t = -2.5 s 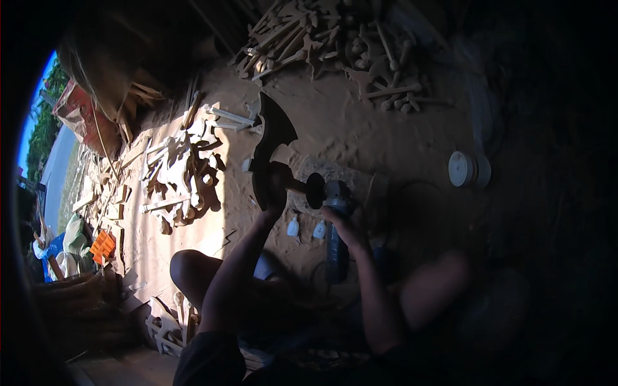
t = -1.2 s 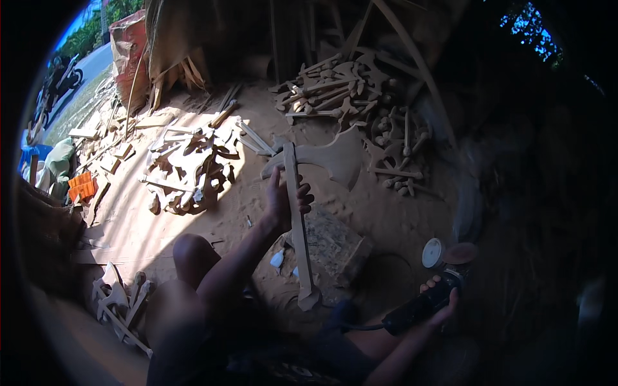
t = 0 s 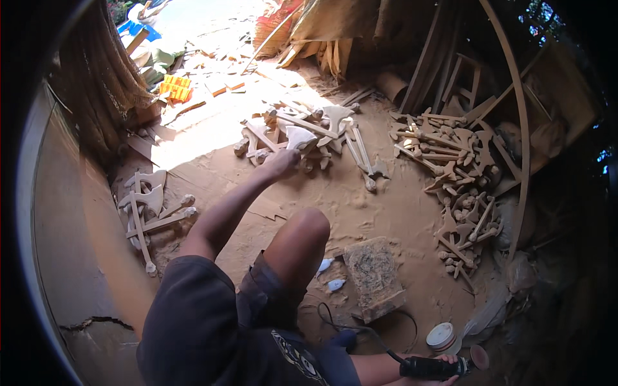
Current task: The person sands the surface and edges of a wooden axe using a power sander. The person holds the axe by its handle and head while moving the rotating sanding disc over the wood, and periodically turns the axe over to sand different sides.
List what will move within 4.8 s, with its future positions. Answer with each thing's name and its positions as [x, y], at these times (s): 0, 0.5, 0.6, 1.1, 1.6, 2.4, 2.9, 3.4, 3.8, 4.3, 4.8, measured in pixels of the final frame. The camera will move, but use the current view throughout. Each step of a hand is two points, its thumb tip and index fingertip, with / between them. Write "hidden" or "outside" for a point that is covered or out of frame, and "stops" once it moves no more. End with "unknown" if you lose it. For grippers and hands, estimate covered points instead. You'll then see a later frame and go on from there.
wooden axe with curved blade: [139, 216] [139, 216] [139, 216] [137, 217] [201, 161] [376, 281] [370, 282] [368, 282] [366, 281] [365, 280] [373, 282]
angle grinder with sanding disc: [435, 368] [443, 362] [441, 355] [421, 345] [430, 353] [389, 316] [373, 307] [375, 303] [376, 301] [385, 297] [391, 296]
left hand: [296, 163]/[292, 166] [196, 258]/[195, 260] [182, 256]/[180, 257] [152, 255]/[140, 251] [185, 204]/[183, 194] [333, 271]/[336, 268] [327, 271]/[327, 270] [326, 271]/[327, 270] [322, 272]/[325, 268] [313, 271]/[323, 259] [323, 270]/[324, 269]
right hand: [457, 377]/[459, 364] [462, 369]/[462, 358] [460, 360]/[460, 350] [459, 346]/[456, 332] [461, 350]/[449, 340] [377, 319]/[404, 318] [363, 310]/[386, 309] [365, 306]/[388, 307] [367, 305]/[390, 305] [377, 300]/[399, 300] [383, 297]/[405, 298]

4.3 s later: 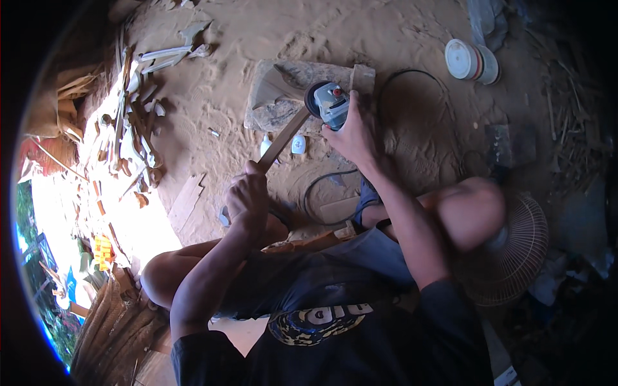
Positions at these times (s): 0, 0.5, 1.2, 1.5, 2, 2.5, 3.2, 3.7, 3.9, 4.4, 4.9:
wooden axe with curved blade: [287, 130] [289, 125] [285, 125] [272, 117] [272, 128] [276, 120] [275, 113] [280, 110] stops
angle grinder with sanding disc: [333, 110] [340, 97] [367, 92] [338, 128] [313, 130] [322, 137] [328, 132] [332, 131] [348, 129] [341, 107] [339, 105]
left hand: [251, 187]/[241, 168] [250, 180]/[248, 179] [267, 180]/[263, 179] [242, 158]/[242, 150] [244, 161]/[246, 151] [241, 165]/[242, 154] [240, 162]/[238, 158] stops
right hand: [329, 126]/[353, 92] [333, 110]/[359, 79] [357, 106]/[390, 71] [337, 150]/[358, 106] [312, 150]/[331, 106] [313, 152]/[333, 113] [320, 148]/[337, 110] [323, 147]/[341, 110] [335, 146]/[360, 108] [338, 123]/[364, 90] [334, 124]/[362, 90]

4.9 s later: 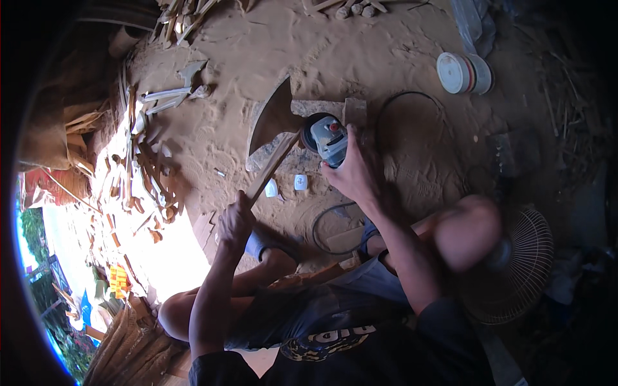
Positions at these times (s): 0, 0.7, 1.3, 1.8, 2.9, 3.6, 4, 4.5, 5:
wooden axe with curved blade: [274, 157] [273, 154] [272, 153] [271, 141] [285, 172] [294, 162] [298, 158] [301, 164] [267, 131]
angle grinder with sanding disc: [330, 145] [334, 125] [344, 145] [414, 114] [309, 173] [327, 136] [339, 123] [355, 114] [318, 153]
left hand: [246, 204]/[243, 201] [244, 205]/[242, 202] [242, 203]/[239, 198] [234, 188]/[232, 177] [260, 196]/[260, 178] [261, 197]/[261, 179] [261, 199]/[262, 179] [278, 216]/[276, 213] [239, 174]/[238, 171]
right hand: [327, 165]/[351, 127] [331, 144]/[354, 110] [329, 147]/[348, 124] [394, 113]/[427, 103] [314, 195]/[321, 149] [329, 154]/[344, 115] [335, 140]/[354, 104] [345, 131]/[372, 96] [317, 175]/[336, 122]

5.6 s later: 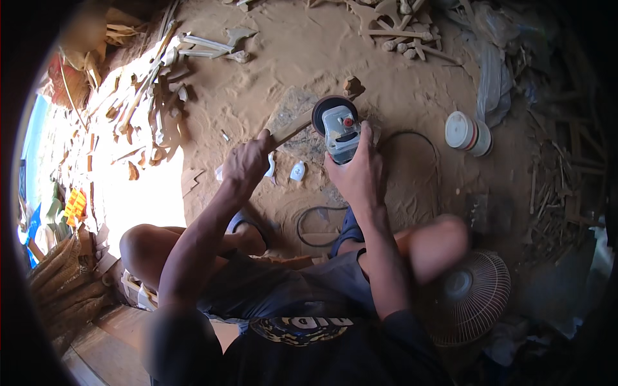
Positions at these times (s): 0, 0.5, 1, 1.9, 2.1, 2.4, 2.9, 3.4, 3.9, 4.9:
wooden axe with curved blade: [300, 126] [294, 125] [292, 132] [294, 125] [296, 123] [295, 124] [298, 122] [297, 123] [296, 127] [256, 126]
angle grinder with sanding disc: [341, 137] [340, 152] [347, 143] [360, 143] [377, 143] [373, 129] [371, 125] [372, 120] [381, 117] [416, 131]
left hand: [262, 147]/[261, 144] [259, 148]/[258, 145] [258, 150]/[255, 146] [254, 150]/[250, 148] [254, 150]/[251, 149] [253, 150]/[250, 149] [255, 151]/[252, 149] [254, 152]/[251, 151] [251, 154]/[248, 150] [265, 135]/[260, 134]
right hand: [329, 157]/[363, 123] [324, 165]/[349, 134] [330, 155]/[357, 126] [345, 154]/[368, 130] [357, 152]/[387, 129] [360, 143]/[398, 125] [358, 139]/[396, 119] [358, 134]/[396, 115] [367, 127]/[401, 114] [394, 141]/[422, 127]

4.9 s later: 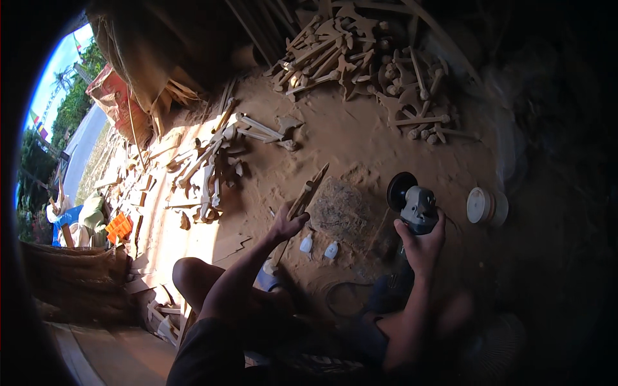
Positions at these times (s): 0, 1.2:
angle grinder with sanding disc: [416, 212] [360, 234]
right hand: [398, 222]/[423, 208] [344, 248]/[366, 220]

